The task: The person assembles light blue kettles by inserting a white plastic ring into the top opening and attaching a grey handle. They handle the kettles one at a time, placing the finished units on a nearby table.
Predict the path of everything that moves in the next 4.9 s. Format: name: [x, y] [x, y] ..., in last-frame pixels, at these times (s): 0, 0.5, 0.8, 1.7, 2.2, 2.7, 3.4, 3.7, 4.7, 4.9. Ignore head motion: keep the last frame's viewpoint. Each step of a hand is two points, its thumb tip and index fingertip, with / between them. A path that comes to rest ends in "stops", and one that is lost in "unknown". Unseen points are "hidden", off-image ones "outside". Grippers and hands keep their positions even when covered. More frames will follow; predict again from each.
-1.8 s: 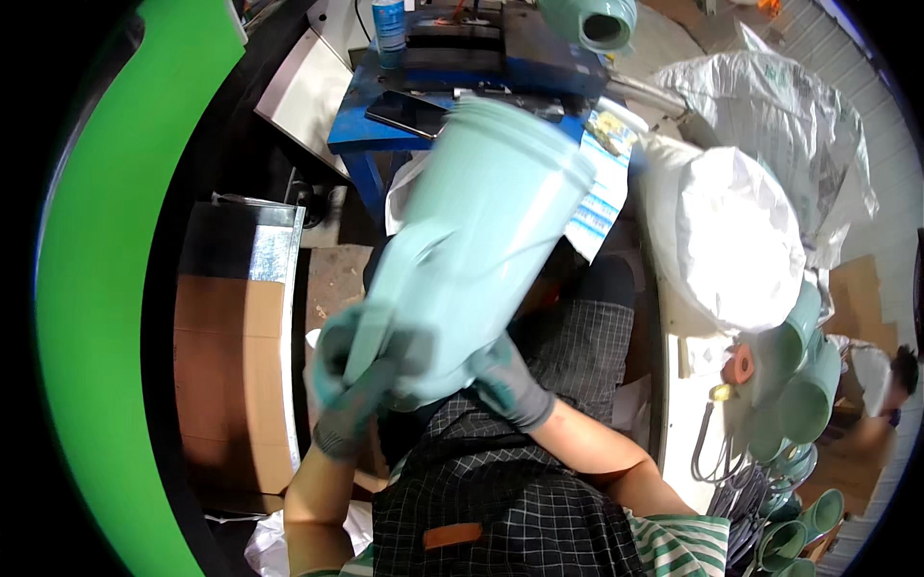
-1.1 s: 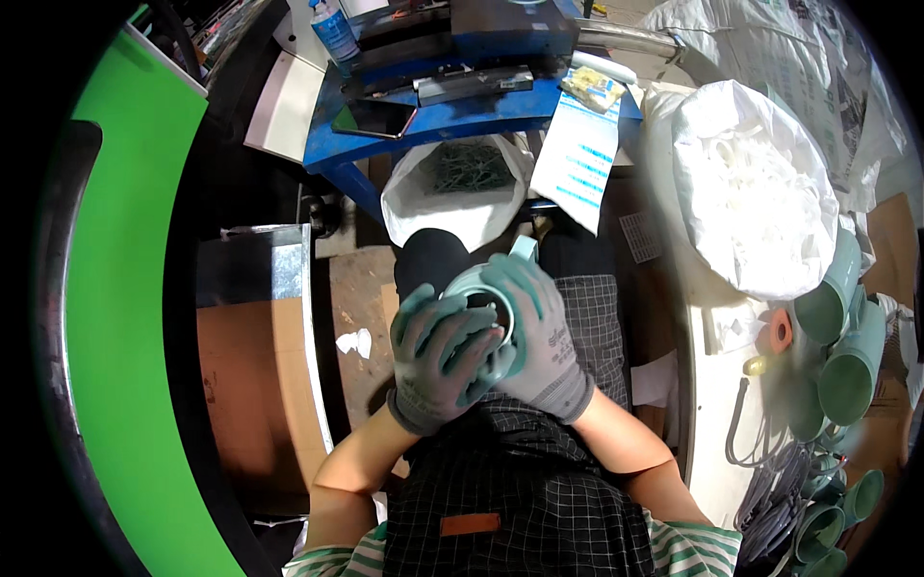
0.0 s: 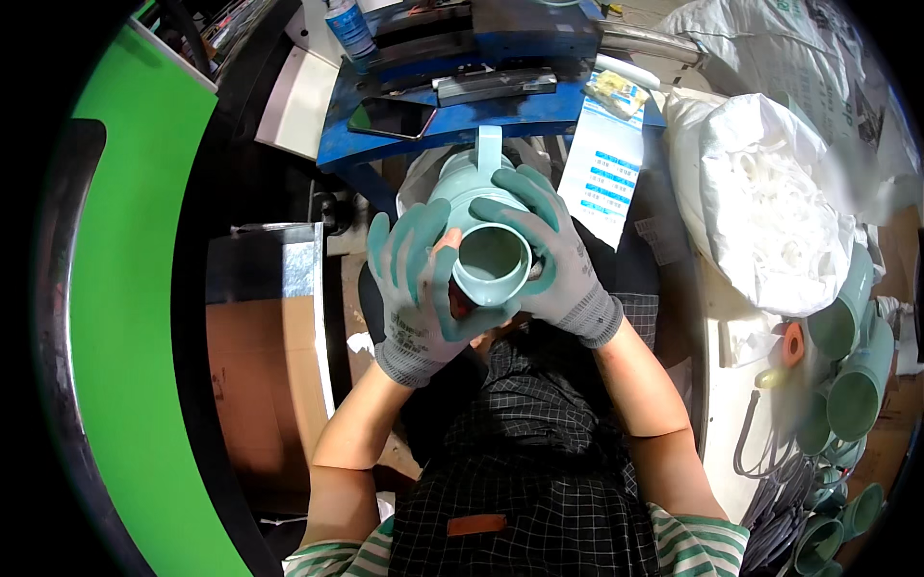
light blue kettle body: [484, 231] [551, 353] [555, 357] [555, 321] [554, 299] [552, 312] [521, 340] [521, 340] [547, 354] [547, 334]
small blue and white barcode sticker: hidden hidden hidden hidden hidden hidden hidden hidden [624, 385] [593, 367]
left hand: [511, 305]/[459, 225] [560, 422]/[556, 324] [571, 425]/[575, 340] [531, 363]/[529, 339] [499, 334]/[491, 305] [481, 325]/[489, 310] [492, 279]/[503, 264] [599, 160]/[597, 139] [600, 378]/[610, 375] [554, 364]/[551, 351]
right hand: [491, 285]/[488, 208] [746, 252]/[746, 249] [729, 162]/[735, 165] [503, 377]/[511, 324] [471, 369]/[482, 343] [474, 377]/[487, 353] [608, 193]/[616, 181] [607, 169]/[610, 159] [623, 436]/[621, 388] [587, 470]/[640, 382]

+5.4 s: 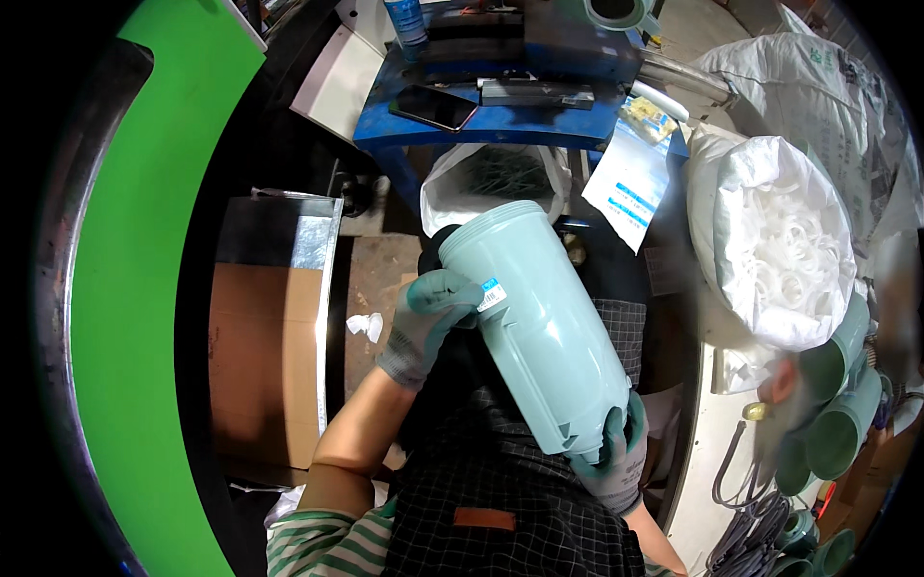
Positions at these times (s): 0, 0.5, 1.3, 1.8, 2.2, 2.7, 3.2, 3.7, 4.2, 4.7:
light blue kettle body: [537, 329] [602, 317] [643, 33] outside stops
light blue kettle body: [618, 12] [618, 12] [513, 357] [533, 357] [571, 357] [603, 387] [548, 348] [596, 392] [597, 403] [529, 402]
grey curved kettle handle: [718, 496] [718, 496] [718, 496] [718, 496] [718, 496] [737, 310] [516, 96] [599, 219] [727, 217] [548, 226]
left hand: [477, 300]/[473, 289] [511, 193]/[514, 166] [492, 383]/[480, 370] [483, 415]/[493, 392] [506, 381]/[501, 363] [551, 326]/[571, 286] [429, 184]/[441, 184] [571, 241]/[571, 271] [541, 301]/[566, 315] [478, 428]/[451, 349]
right hand: [572, 448]/[614, 407] [634, 472]/[685, 372] [682, 82]/[694, 64] [647, 65]/[623, 63] [727, 465]/[744, 469] [692, 410]/[719, 404] [513, 396]/[539, 330] [597, 451]/[668, 362] [655, 405]/[663, 332] [602, 318]/[595, 253]

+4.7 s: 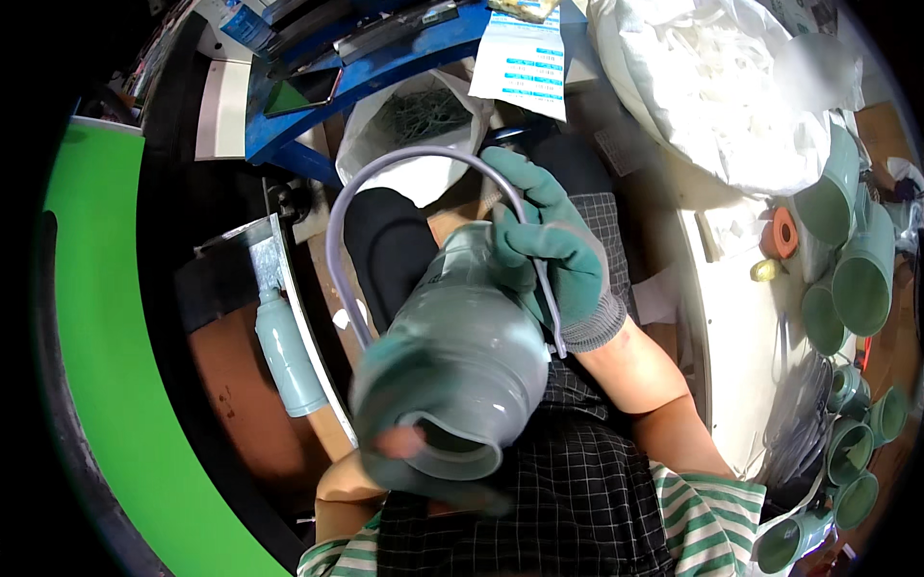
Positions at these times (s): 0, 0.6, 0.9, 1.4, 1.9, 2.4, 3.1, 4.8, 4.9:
light blue kettle body: [462, 353] [452, 321] [689, 59] [863, 146] stops
grey curved kettle handle: [397, 154] [167, 337] hidden hidden [873, 128] [873, 128] hidden hidden hidden
bunch of grey handles: [797, 418] [797, 418] [797, 418] [797, 418] [800, 404] [791, 403] [779, 385] [792, 386] [792, 386]
left hand: [409, 403]/[343, 333] [327, 408]/[207, 348] [242, 396]/[102, 272] [456, 168]/[424, 111] [440, 222]/[426, 196] [451, 231]/[432, 215] [441, 236]/[427, 216] [453, 234]/[437, 214] [453, 234]/[437, 213]
right hand: [519, 226]/[489, 157] [576, 234]/[610, 164] [840, 259]/[815, 189] [866, 216]/[869, 210] [798, 425]/[809, 434] [790, 410]/[797, 413] [779, 325]/[796, 329] [550, 302]/[581, 240] [547, 299]/[580, 238]

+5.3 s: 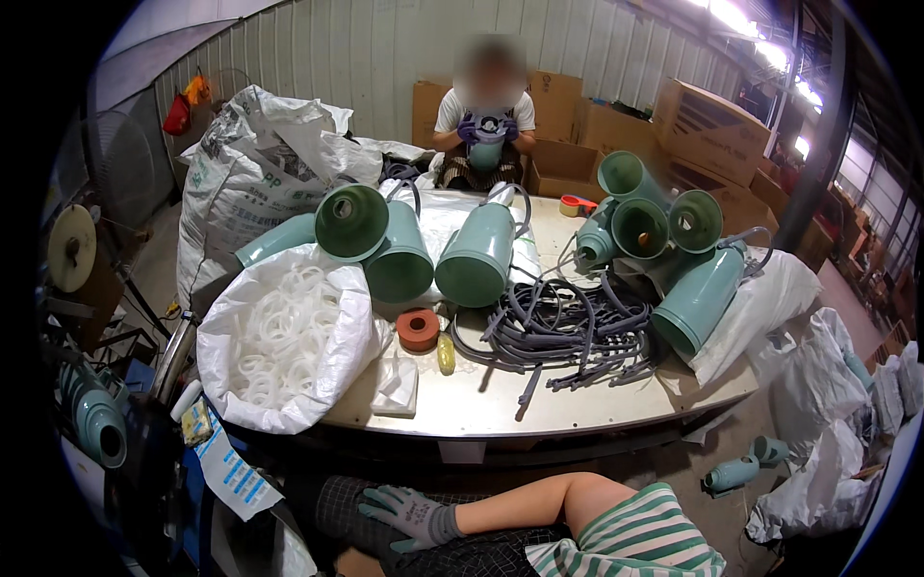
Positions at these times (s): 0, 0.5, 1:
left hand: [339, 574]/outside outside unknown
right hand: [398, 546]/[361, 504] [403, 524]/[373, 488] [392, 506]/[367, 474]

